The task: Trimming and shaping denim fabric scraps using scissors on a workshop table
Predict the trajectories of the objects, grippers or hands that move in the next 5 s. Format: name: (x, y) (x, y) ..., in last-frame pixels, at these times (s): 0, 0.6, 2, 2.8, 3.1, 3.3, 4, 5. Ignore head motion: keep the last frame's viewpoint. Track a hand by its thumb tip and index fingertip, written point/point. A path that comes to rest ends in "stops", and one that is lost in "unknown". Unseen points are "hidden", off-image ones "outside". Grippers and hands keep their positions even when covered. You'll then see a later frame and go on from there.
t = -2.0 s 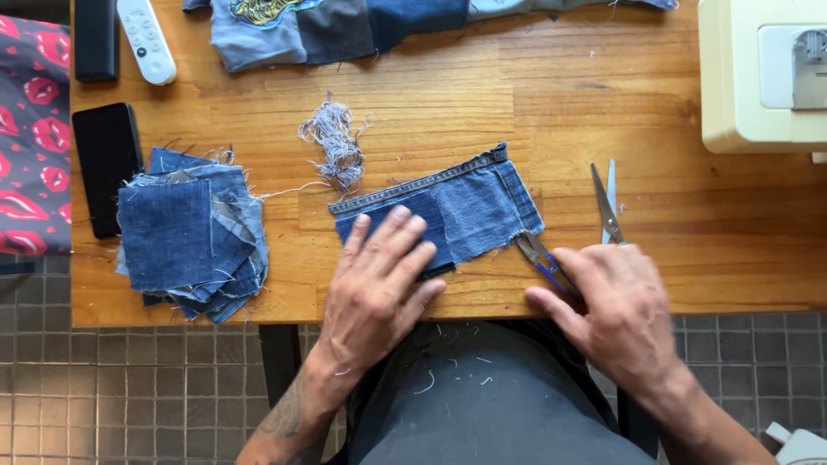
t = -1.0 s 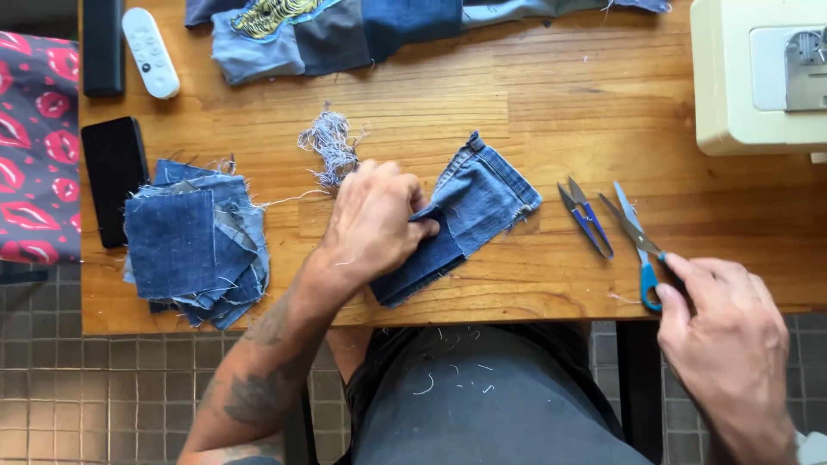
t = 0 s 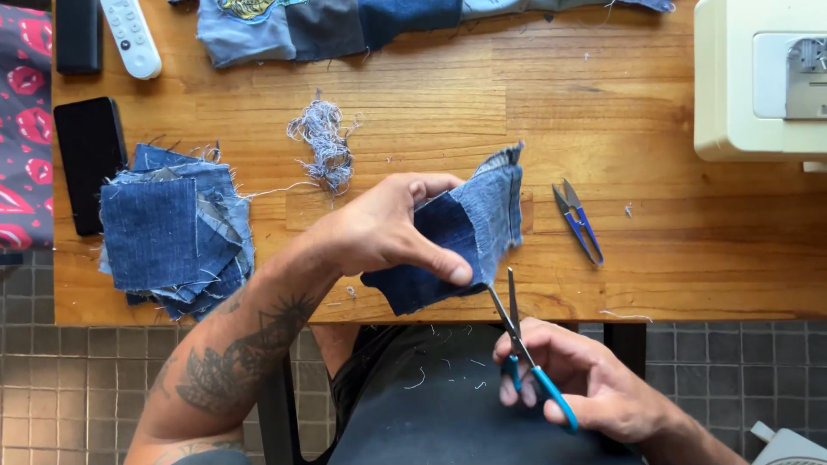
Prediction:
teal-handled scissors: (517, 344) (496, 329) (490, 323) (492, 319) (501, 315) (501, 319) (504, 333) (495, 324)
dark blue denim square: (426, 258) (423, 267) (425, 269) (434, 271) (449, 264) (450, 267) (438, 310) (410, 301)
light blue denim piece: (487, 213) (474, 223) (478, 227) (483, 229) (485, 213) (491, 221) (459, 265) (457, 257)
left hand: (469, 278)/(481, 222) (473, 284)/(473, 215) (473, 278)/(474, 193) (478, 287)/(487, 208) (478, 254)/(470, 163) (468, 251)/(471, 223) (455, 296)/(472, 254) (468, 290)/(517, 218)
right hand: (549, 416)/(503, 355) (513, 384)/(484, 335) (500, 376)/(479, 331) (498, 366)/(479, 327) (506, 365)/(487, 319) (508, 370)/(486, 326) (522, 389)/(490, 343) (507, 376)/(487, 334)

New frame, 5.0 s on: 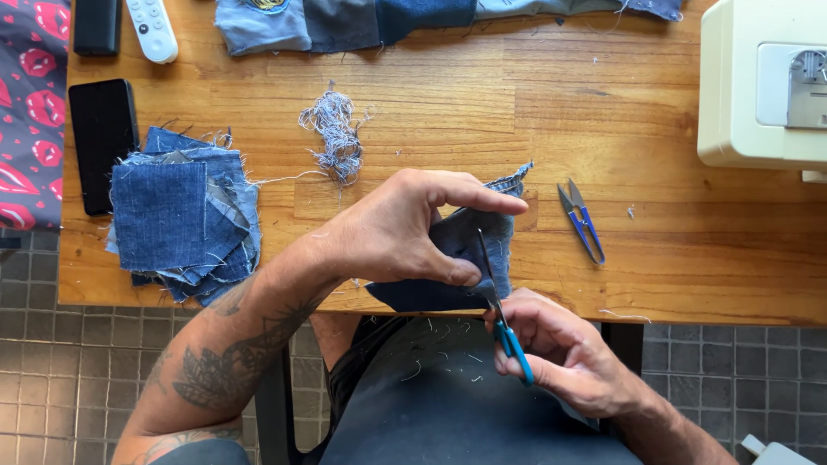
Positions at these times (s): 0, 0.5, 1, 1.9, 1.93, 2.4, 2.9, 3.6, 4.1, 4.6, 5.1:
teal-handled scissors: (499, 314) (502, 306) (496, 298) (502, 290) (501, 289) (501, 288) (503, 287) (503, 281) (507, 277) (505, 271) (497, 265)
light blue denim piece: (465, 245) (467, 237) (450, 232) (450, 234) (449, 233) (450, 229) (451, 228) (451, 230) (450, 233) (454, 229) (437, 235)
left hand: (474, 278)/(525, 208) (470, 257)/(503, 213) (472, 254)/(506, 217) (482, 255)/(516, 210) (481, 254)/(515, 208) (478, 248)/(513, 199) (480, 248)/(511, 197) (481, 252)/(517, 203) (487, 254)/(522, 203) (485, 249)/(525, 203) (483, 251)/(505, 218)
right hand: (509, 366)/(489, 324) (511, 357)/(492, 319) (507, 345)/(482, 301) (511, 342)/(485, 295) (511, 342)/(485, 296) (513, 340)/(485, 294) (515, 341)/(486, 292) (513, 336)/(487, 286) (522, 334)/(488, 283) (514, 323)/(486, 273) (510, 327)/(485, 279)

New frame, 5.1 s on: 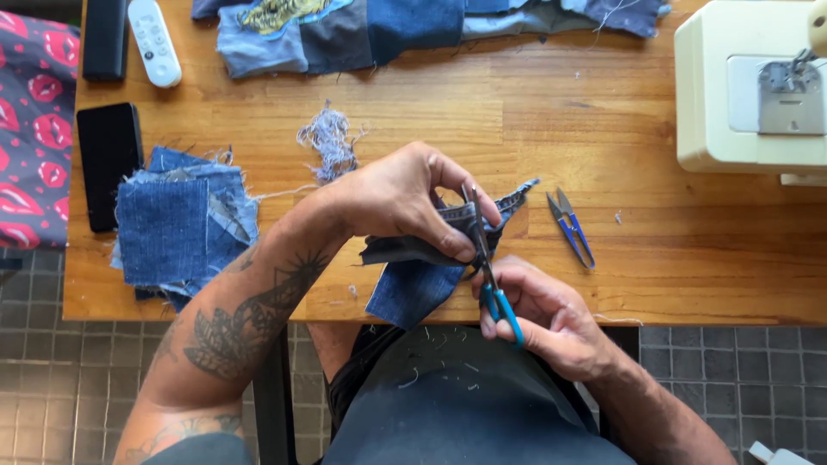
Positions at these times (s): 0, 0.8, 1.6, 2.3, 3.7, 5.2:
teal-handled scissors: (487, 269) (485, 244) (522, 206) (516, 230) (508, 231) (478, 274)
light blue denim piece: (429, 242) (431, 233) (435, 189) (458, 232) (431, 210) (437, 206)
hemmed denim offcut: hidden hidden (519, 158) (559, 141) stops
left hand: (472, 255)/(493, 223) (478, 252)/(487, 227) (430, 151)/(438, 82) (444, 216)/(475, 193) (429, 177)/(431, 177) (465, 221)/(456, 246)
right hand: (500, 328)/(476, 283) (494, 292)/(478, 253) (526, 234)/(516, 186) (535, 253)/(492, 213) (516, 292)/(492, 240) (481, 319)/(463, 274)

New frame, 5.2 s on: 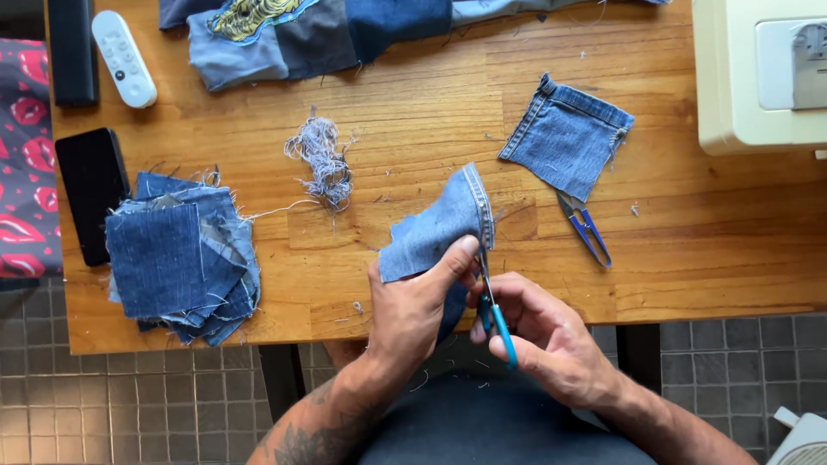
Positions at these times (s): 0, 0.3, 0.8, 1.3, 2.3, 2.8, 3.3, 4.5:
teal-handled scissors: (488, 294) (490, 291) (496, 294) (507, 286) (507, 307) (504, 289) (501, 277) (510, 277)
light blue denim piece: (439, 226) (439, 227) (440, 225) (444, 219) (429, 219) (435, 222) (438, 231) (443, 258)
left hand: (470, 240)/(462, 268) (471, 246)/(464, 262) (475, 249)/(464, 265) (482, 260)/(459, 258) (468, 241)/(449, 242) (478, 253)/(471, 255) (483, 260)/(479, 257) (480, 266)/(480, 261)
right hand: (495, 347)/(473, 294) (499, 340)/(474, 292) (500, 344)/(483, 296) (516, 340)/(495, 293) (517, 350)/(498, 308) (513, 342)/(500, 289) (519, 331)/(511, 278) (533, 323)/(522, 269)

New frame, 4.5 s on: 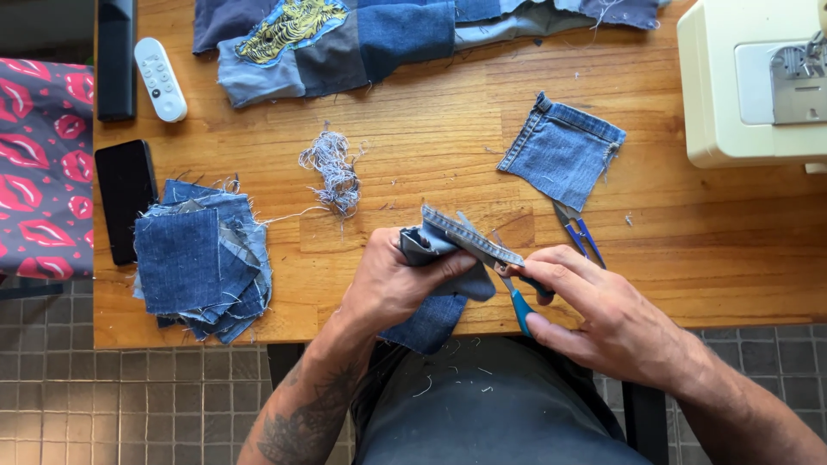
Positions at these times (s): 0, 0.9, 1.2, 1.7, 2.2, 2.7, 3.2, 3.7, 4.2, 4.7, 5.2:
teal-handled scissors: (505, 275) (502, 276) (505, 278) (503, 255) (501, 252) (496, 251) (500, 252) (501, 252) (505, 251) (503, 229) (550, 227)
light blue denim piece: (442, 256) (443, 264) (442, 262) (436, 236) (447, 243) (452, 247) (451, 247) (452, 252) (455, 255) (466, 264) (444, 202)
left hand: (476, 263)/(477, 259) (474, 270)/(483, 263) (473, 270)/(474, 262) (462, 226)/(459, 231) (466, 234)/(466, 240) (470, 241)/(472, 249) (466, 222)/(462, 214) (474, 230)/(479, 230) (478, 235)/(479, 234) (494, 275)/(476, 193) (329, 185)/(420, 165)
right hand: (527, 320)/(516, 268) (525, 318)/(507, 267) (528, 311)/(510, 267) (524, 290)/(516, 248) (525, 295)/(511, 250) (519, 293)/(509, 251) (519, 291)/(511, 253) (519, 292)/(514, 251) (524, 284)/(511, 249) (509, 278)/(489, 228) (564, 295)/(518, 230)

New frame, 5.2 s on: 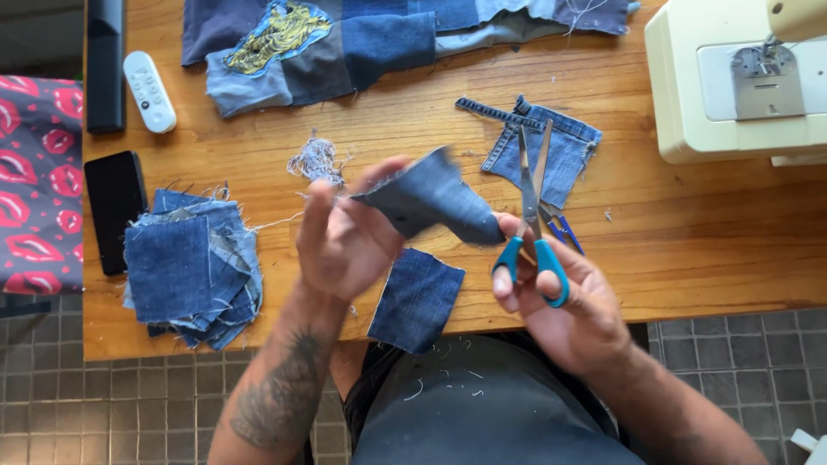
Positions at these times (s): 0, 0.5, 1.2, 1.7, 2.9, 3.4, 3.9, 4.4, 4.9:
teal-handled scissors: (531, 220) (503, 259) (492, 310) (487, 305) (483, 308) (480, 298) stops
light blue denim piece: (429, 198) (433, 235) (427, 221) (430, 224) (433, 219) (439, 221) (440, 225) stops
left hand: (317, 184)/(405, 163) (441, 227)/(400, 234) (451, 249)/(441, 184) (450, 258)/(443, 180) (464, 253)/(445, 172) (464, 255)/(454, 174) (466, 262)/(456, 177) (468, 264)/(454, 174) (472, 267)/(460, 176)
right hand: (546, 282)/(501, 224) (502, 320)/(491, 258) (512, 372)/(476, 315) (499, 360)/(475, 300) (491, 358)/(471, 307) (486, 351)/(467, 304) (484, 350)/(466, 302) (484, 347)/(466, 299) (483, 345)/(468, 293)

